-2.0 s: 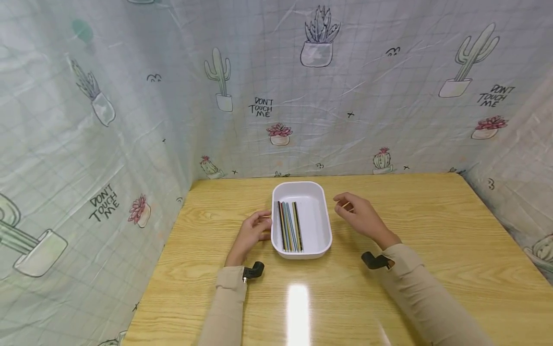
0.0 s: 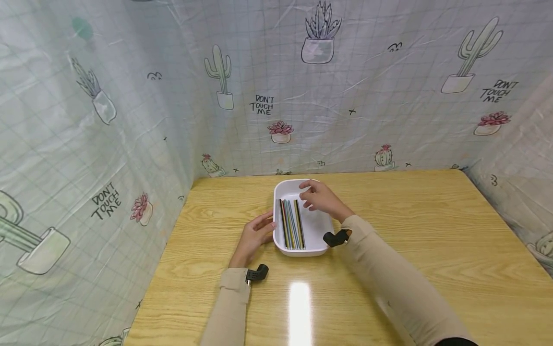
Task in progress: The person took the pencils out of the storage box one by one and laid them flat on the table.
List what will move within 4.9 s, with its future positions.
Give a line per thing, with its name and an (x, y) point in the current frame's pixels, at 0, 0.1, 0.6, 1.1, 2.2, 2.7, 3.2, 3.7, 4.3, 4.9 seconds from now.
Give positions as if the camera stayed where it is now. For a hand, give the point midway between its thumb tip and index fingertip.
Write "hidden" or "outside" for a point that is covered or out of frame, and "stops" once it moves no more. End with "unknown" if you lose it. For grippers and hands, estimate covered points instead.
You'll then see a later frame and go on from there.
black pencil: (301, 224) (301, 224) (301, 224) (301, 224) (300, 225) (301, 225) (299, 224) (297, 219) (306, 208) (327, 194)
right hand: (299, 191) (298, 192) (295, 192) (293, 197) (296, 204) (296, 205) (293, 203) (291, 196) (300, 180) (325, 167)

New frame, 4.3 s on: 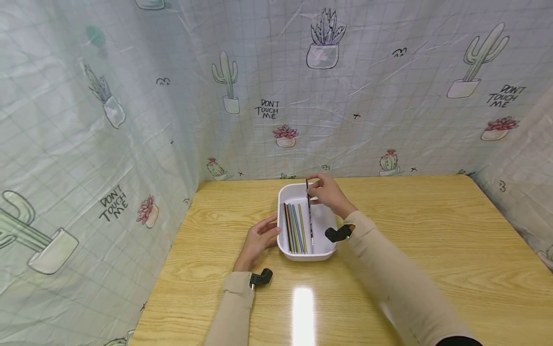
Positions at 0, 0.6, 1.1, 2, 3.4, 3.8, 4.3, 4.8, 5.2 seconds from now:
black pencil: (310, 211) (332, 198) (349, 200) (362, 215) (363, 220) stops
right hand: (304, 184) (329, 171) (347, 173) (357, 188) (360, 197) (359, 195) (347, 183) (322, 177) (309, 182)

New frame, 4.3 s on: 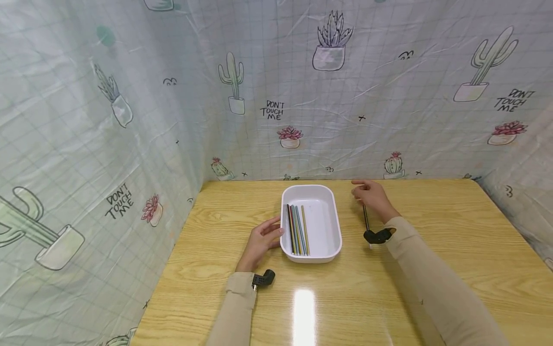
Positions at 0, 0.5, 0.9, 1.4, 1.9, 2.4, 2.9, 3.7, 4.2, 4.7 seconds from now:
right hand: (351, 186) (327, 178) (313, 184) (306, 189) (301, 196) (301, 202) (301, 207) (302, 210) (299, 208) (296, 206)

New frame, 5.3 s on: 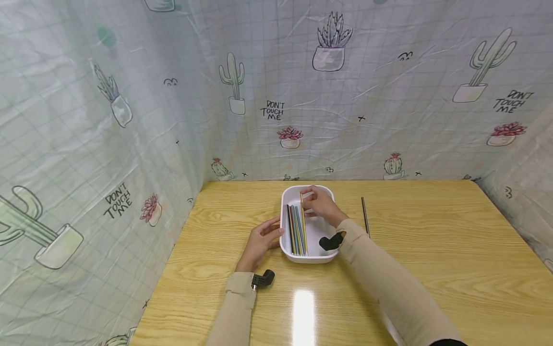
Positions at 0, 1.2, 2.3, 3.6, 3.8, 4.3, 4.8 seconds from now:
yellow pencil: (304, 223) (318, 208) (354, 206) (373, 220) stops
right hand: (300, 199) (317, 180) (353, 177) (369, 193) (369, 194) stops

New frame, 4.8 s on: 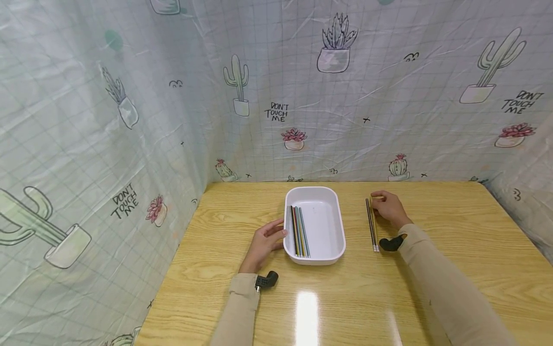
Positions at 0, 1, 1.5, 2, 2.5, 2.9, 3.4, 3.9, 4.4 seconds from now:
right hand: (371, 199) (366, 190) (346, 181) (329, 179) (314, 184) (305, 192) (298, 198) (298, 208) (300, 210)

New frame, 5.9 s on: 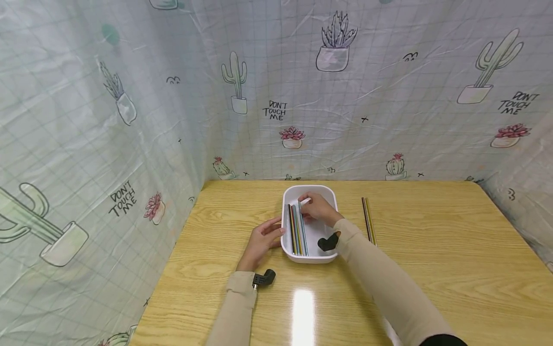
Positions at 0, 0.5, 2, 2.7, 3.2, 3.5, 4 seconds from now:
light blue pencil: (303, 228) (304, 227) (312, 217) (331, 207) (347, 206) (356, 208) (367, 212)
right hand: (298, 207) (299, 205) (308, 188) (329, 180) (346, 179) (355, 181) (367, 185)

